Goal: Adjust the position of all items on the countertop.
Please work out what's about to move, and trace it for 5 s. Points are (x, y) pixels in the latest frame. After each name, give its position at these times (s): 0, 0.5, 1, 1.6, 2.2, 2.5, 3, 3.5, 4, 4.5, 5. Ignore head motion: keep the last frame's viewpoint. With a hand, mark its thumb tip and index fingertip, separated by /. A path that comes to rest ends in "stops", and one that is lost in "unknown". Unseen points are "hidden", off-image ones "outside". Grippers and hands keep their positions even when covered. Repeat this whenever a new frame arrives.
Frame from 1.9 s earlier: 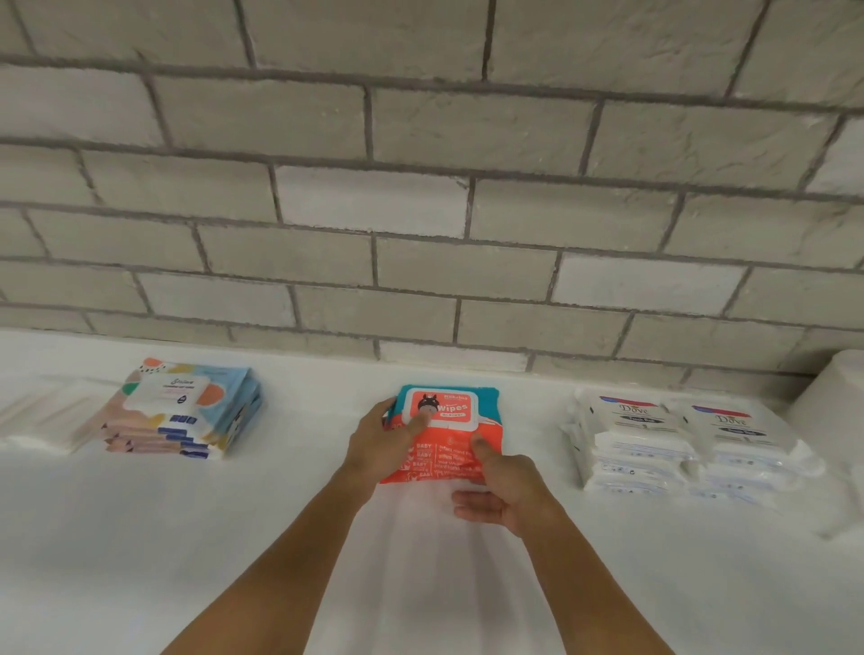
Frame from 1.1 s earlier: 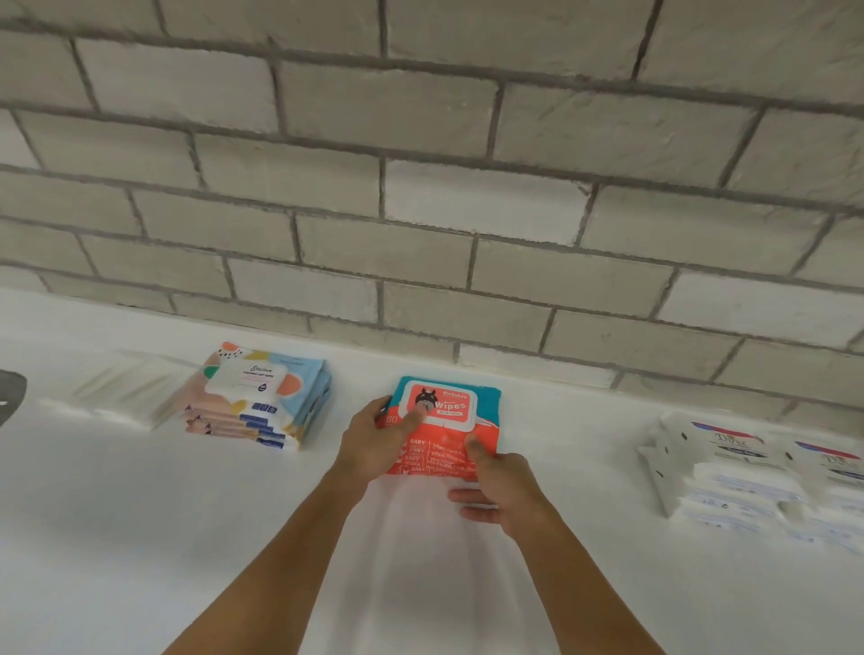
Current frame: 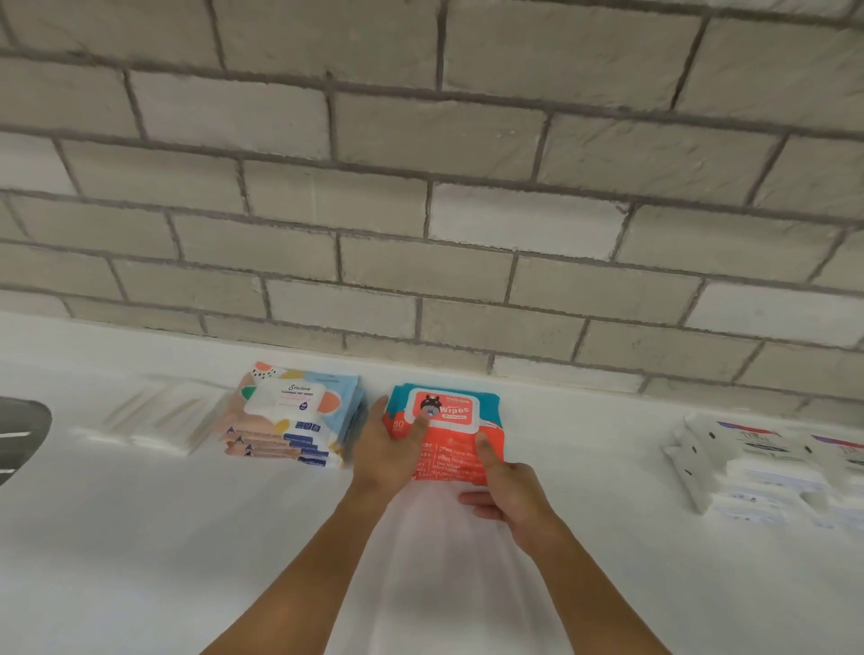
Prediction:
stack of white Dove wipe packs: (745, 467) (745, 467) (745, 467) (745, 467) (751, 470) (735, 466) (714, 462) (643, 452) (598, 444) (601, 447) (658, 456)
left hand: (428, 408)/(400, 395) (442, 423)/(412, 393) (622, 536)/(581, 468) (785, 486)/(722, 461) (761, 430)/(694, 423) (758, 435)/(710, 434) (732, 433)/(696, 436) (660, 422)/(633, 425) (616, 413)/(591, 415) (588, 405)/(545, 400) (674, 398)/(668, 375)
right hand: (480, 427)/(468, 453) (521, 479)/(508, 491) (734, 606)/(707, 595) outside/(833, 569) (826, 479)/(805, 510) (793, 455)/(750, 477) (761, 456)/(723, 470) (674, 450)/(652, 467) (626, 443)/(608, 465) (638, 450)/(624, 487) (743, 489)/(726, 499)

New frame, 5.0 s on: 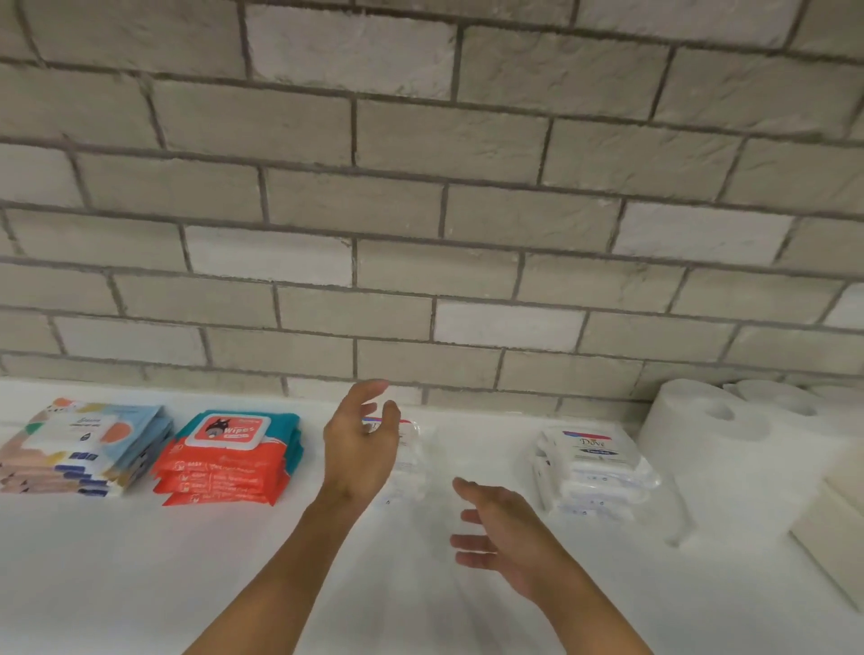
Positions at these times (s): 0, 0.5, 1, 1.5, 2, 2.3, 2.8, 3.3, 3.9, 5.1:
stack of white Dove wipe packs: (401, 456) (401, 456) (401, 456) (401, 456) (401, 456) (401, 456) (401, 456) (389, 454) (386, 454) (376, 457)
stack of white Dove wipe packs: (594, 469) (594, 469) (596, 468) (581, 464) (514, 456) (503, 457) (505, 462) (489, 461) (461, 459) (458, 461)
left hand: (389, 400)/(386, 381) (570, 444)/(540, 428) (594, 454)/(594, 453) (570, 454)/(574, 451) (499, 449)/(502, 450) (484, 450)/(476, 462) (393, 409)/(383, 407) (375, 431)/(367, 453) (371, 428)/(366, 457) (654, 465)/(636, 446)
right hand: (453, 477)/(462, 491) (629, 458)/(607, 498) (617, 460)/(589, 473) (592, 461)/(574, 472) (523, 455)/(506, 467) (523, 453)/(506, 484) (536, 435)/(557, 442) (495, 442)/(499, 450) (466, 435)/(477, 443) (796, 494)/(797, 492)

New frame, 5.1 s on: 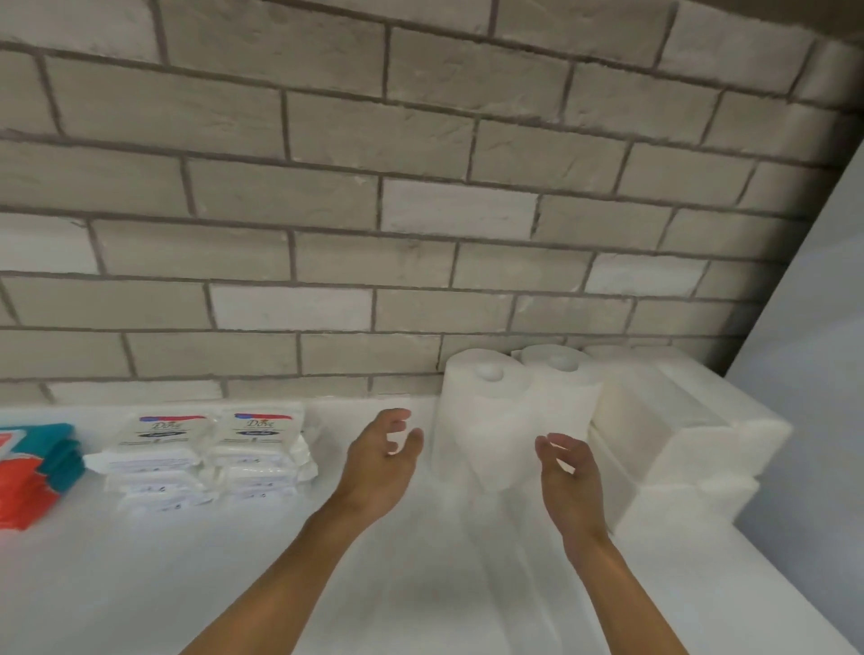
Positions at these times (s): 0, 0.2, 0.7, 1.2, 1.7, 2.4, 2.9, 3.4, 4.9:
stack of two toilet paper rolls: (482, 417) (482, 417) (486, 415) (480, 419) (482, 420) (472, 421) (466, 417) (444, 414) (406, 417)
left hand: (419, 429)/(412, 413) (483, 436)/(456, 419) (462, 430)/(460, 435) (442, 391)/(449, 395) (438, 386)/(448, 387) (414, 378)/(422, 378) (423, 407)/(436, 397) (411, 403)/(417, 387) (437, 383)/(446, 384)
right hand: (539, 439)/(544, 438) (537, 423)/(540, 420) (532, 423)/(530, 418) (509, 419)/(523, 401) (490, 432)/(518, 392) (484, 424)/(511, 386) (458, 423)/(497, 389) (428, 444)/(473, 398) (533, 430)/(525, 433)

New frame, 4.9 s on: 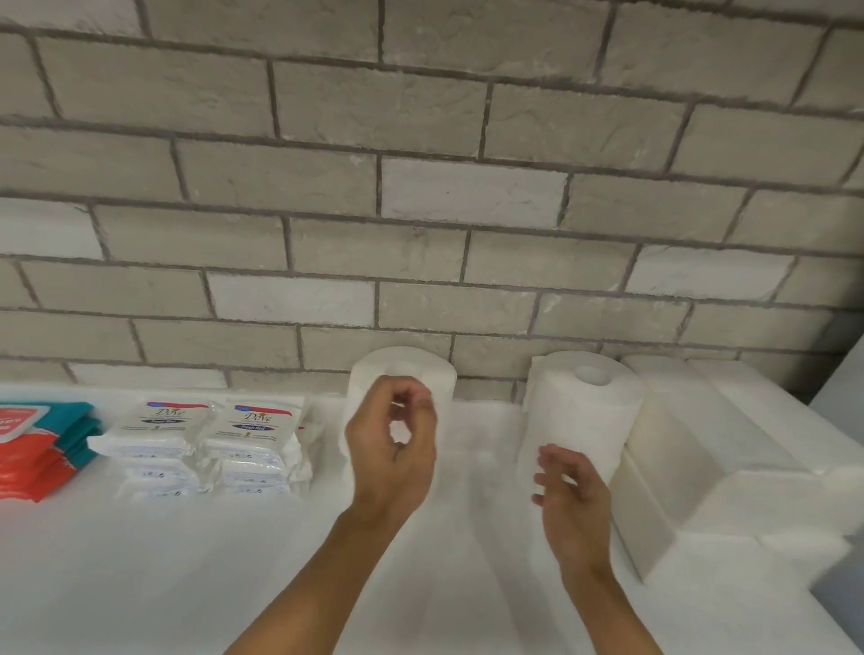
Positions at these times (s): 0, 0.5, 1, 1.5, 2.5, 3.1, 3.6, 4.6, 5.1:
stack of two toilet paper rolls: (578, 425) (581, 427) (545, 426) (523, 426) stops
left hand: (420, 394)/(430, 396) (569, 436)/(534, 399) (530, 442)/(516, 398) (485, 454)/(482, 436) (359, 469)/(362, 462) (307, 386)/(318, 376) (348, 375)/(345, 368) (344, 334)/(388, 351) (423, 449)/(367, 397)
right hand: (547, 452)/(538, 455) (595, 435)/(617, 421) (555, 440)/(572, 423) (530, 457)/(552, 444) (458, 481)/(455, 471) (420, 438)/(461, 386) (388, 439)/(436, 383) (367, 440)/(445, 390) (520, 423)/(587, 419)

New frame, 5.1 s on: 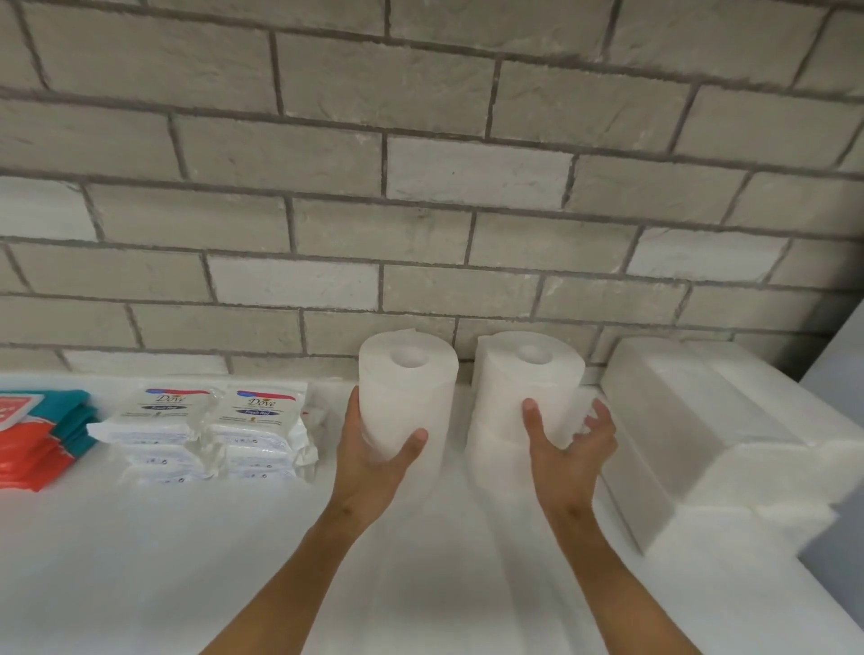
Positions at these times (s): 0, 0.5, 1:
stack of two toilet paper rolls: (524, 409) (501, 408) (499, 407)
left hand: (431, 430)/(373, 380) (433, 427)/(376, 383) (395, 462)/(368, 426)
right hand: (526, 402)/(589, 398) (475, 416)/(537, 391) (492, 446)/(529, 424)

